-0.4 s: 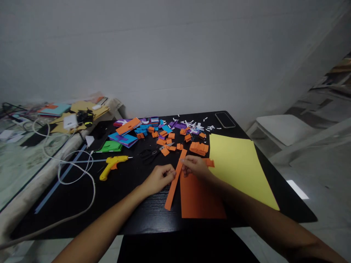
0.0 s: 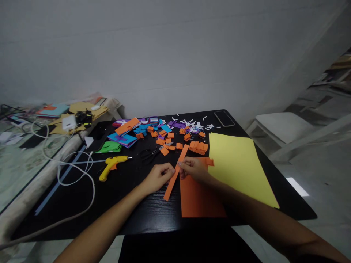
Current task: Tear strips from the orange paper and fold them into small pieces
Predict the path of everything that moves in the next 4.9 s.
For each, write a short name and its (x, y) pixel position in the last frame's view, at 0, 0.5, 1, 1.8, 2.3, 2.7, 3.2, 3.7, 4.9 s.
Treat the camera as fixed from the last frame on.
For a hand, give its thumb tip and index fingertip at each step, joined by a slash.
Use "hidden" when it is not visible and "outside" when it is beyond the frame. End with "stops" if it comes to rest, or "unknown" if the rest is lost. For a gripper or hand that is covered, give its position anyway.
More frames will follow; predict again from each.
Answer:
orange paper strip: (177, 170) (182, 161) (183, 160) (183, 159) (185, 158) (185, 158) (188, 153) (182, 161) (172, 189)
left hand: (176, 170)/(171, 178) (177, 169)/(173, 177) (176, 166)/(176, 176) (175, 164)/(176, 173) (175, 166)/(176, 171) (176, 166)/(176, 171) (174, 164)/(174, 168) (174, 166)/(173, 169) (175, 165)/(171, 170)
right hand: (177, 162)/(180, 168) (182, 154)/(185, 160) (175, 164)/(177, 170) (177, 161)/(178, 166) (176, 164)/(176, 168) (176, 164)/(176, 168) (180, 157)/(181, 161) (176, 165)/(176, 170) (169, 198)/(178, 202)

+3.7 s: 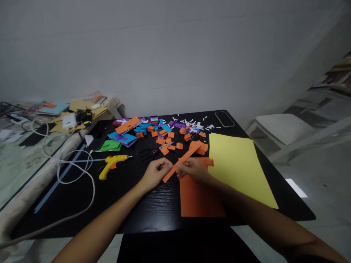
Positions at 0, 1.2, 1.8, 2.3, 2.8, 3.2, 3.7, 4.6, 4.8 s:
orange paper strip: (182, 161) (172, 189) (173, 191) (176, 190) (174, 179) stops
left hand: (174, 166)/(172, 169) (175, 165)/(171, 169) (170, 159)/(167, 165) (168, 158)/(166, 163) (165, 154)/(163, 160) (171, 161)/(167, 168) (173, 162)/(171, 163) (174, 164)/(172, 163) (174, 165)/(169, 165)
right hand: (175, 165)/(176, 170) (168, 198)/(177, 202) (167, 183)/(172, 184) (168, 182)/(176, 184) (169, 181)/(176, 184) (174, 170)/(169, 174) (172, 171)/(172, 173) (172, 171)/(176, 168) (172, 172)/(175, 172)

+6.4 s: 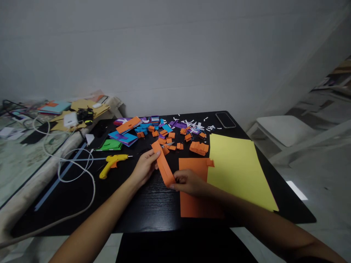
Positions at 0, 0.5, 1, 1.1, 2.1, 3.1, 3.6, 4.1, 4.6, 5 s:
orange paper strip: (163, 164) (174, 170) (175, 169) (176, 169) (178, 163) (179, 163) (175, 178) (174, 177) (175, 177) (181, 176)
left hand: (162, 152)/(164, 154) (175, 170)/(167, 179) (177, 168)/(172, 177) (178, 170)/(176, 176) (180, 174)/(179, 171) (179, 176)/(179, 170) (175, 167)/(176, 163) (173, 165)/(173, 164) (173, 165)/(172, 164) (175, 168)/(172, 167)
right hand: (169, 188)/(170, 187) (180, 164)/(177, 160) (179, 162)/(177, 164) (180, 160)/(177, 162) (184, 153)/(182, 155) (183, 154)/(181, 157) (175, 168)/(175, 165) (175, 167)/(177, 165) (175, 167)/(177, 163) (176, 166)/(176, 161)

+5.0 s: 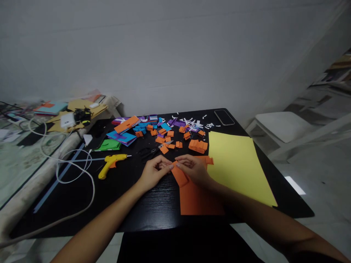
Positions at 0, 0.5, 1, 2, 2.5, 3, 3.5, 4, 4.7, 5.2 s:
orange paper strip: (180, 175) (181, 171) (181, 171) (178, 174) (171, 161) (169, 160) (169, 160) (170, 160) stops
left hand: (174, 166)/(171, 166) (173, 165)/(173, 161) (173, 167)/(174, 162) (175, 165)/(173, 168) (162, 155)/(162, 157) (160, 153)/(160, 156) (160, 153)/(160, 156) stops
right hand: (175, 165)/(175, 159) (177, 163)/(178, 161) (177, 164)/(177, 161) (174, 168)/(173, 164) (176, 166)/(180, 164) (177, 162)/(180, 161) stops

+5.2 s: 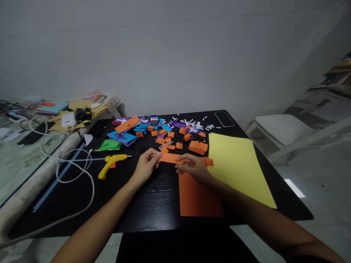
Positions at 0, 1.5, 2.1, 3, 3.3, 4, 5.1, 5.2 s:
left hand: (163, 153)/(160, 158) (166, 155)/(164, 159) (165, 156)/(164, 160) (172, 163)/(169, 169) (172, 164)/(169, 169) (171, 163)/(168, 170) (168, 159)/(164, 172) (169, 159)/(164, 173)
right hand: (177, 165)/(177, 161) (177, 159)/(178, 160) (178, 158)/(180, 160) (179, 158)/(181, 161) (180, 158)/(181, 161) (180, 157)/(180, 160) (182, 151)/(182, 157) (182, 151)/(183, 157)

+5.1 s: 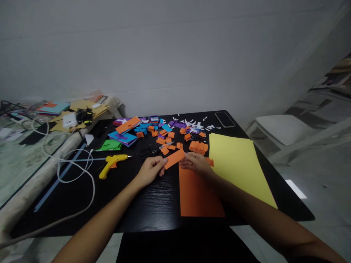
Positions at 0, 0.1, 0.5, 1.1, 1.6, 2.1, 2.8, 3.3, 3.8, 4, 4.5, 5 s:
orange paper strip: (174, 159) (175, 159) (168, 181) (173, 177) (173, 168) (172, 158) stops
left hand: (169, 159)/(164, 173) (169, 160)/(164, 173) (173, 166)/(170, 169) (172, 162)/(170, 170) (169, 159)/(168, 161) (164, 154)/(164, 155) stops
right hand: (182, 151)/(183, 157) (182, 151)/(184, 157) (174, 168)/(176, 171) (172, 175)/(174, 175) (174, 171)/(174, 168) (178, 161)/(180, 163) (178, 161)/(180, 165) (178, 161)/(181, 165) (179, 160)/(180, 161) stops

